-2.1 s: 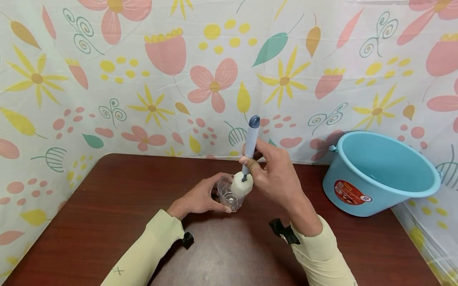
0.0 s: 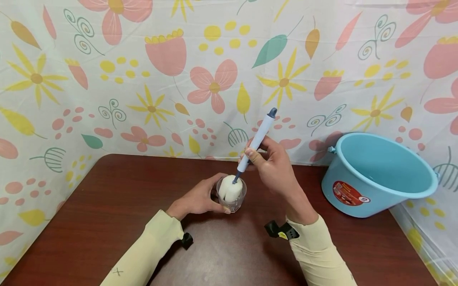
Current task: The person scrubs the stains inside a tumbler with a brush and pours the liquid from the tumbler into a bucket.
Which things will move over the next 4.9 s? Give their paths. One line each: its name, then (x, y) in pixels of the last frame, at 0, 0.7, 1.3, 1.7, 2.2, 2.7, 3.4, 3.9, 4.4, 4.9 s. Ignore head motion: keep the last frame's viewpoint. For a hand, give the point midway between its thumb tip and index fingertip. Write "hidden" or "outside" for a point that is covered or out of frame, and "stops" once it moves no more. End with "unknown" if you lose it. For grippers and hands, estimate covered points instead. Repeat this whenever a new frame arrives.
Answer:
sponge brush with light blue handle: (248, 156) (246, 153) (241, 154) (241, 154) (239, 157) (240, 158) (241, 159) (241, 162) (237, 165) (235, 166)
right hand: (253, 148) (248, 148) (244, 151) (242, 152) (241, 157) (242, 157) (243, 155) (242, 159) (239, 166) (237, 168)

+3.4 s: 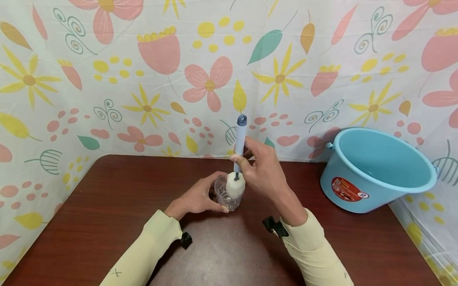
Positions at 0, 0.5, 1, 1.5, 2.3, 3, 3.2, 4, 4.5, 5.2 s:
right hand: (239, 153) (239, 157) (236, 164) (234, 166) (237, 160) (243, 149) (242, 151) (244, 154) stops

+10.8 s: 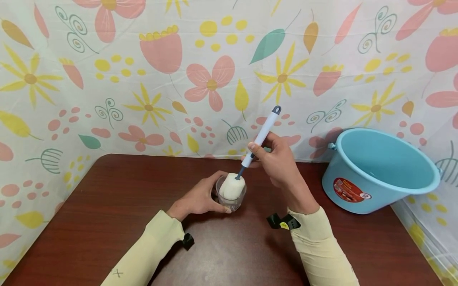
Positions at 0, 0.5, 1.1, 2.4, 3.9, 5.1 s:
sponge brush with light blue handle: (251, 153) (247, 151) (242, 151) (234, 161) (255, 153) (256, 149)
right hand: (257, 144) (254, 143) (247, 146) (236, 167) (260, 144) (264, 136)

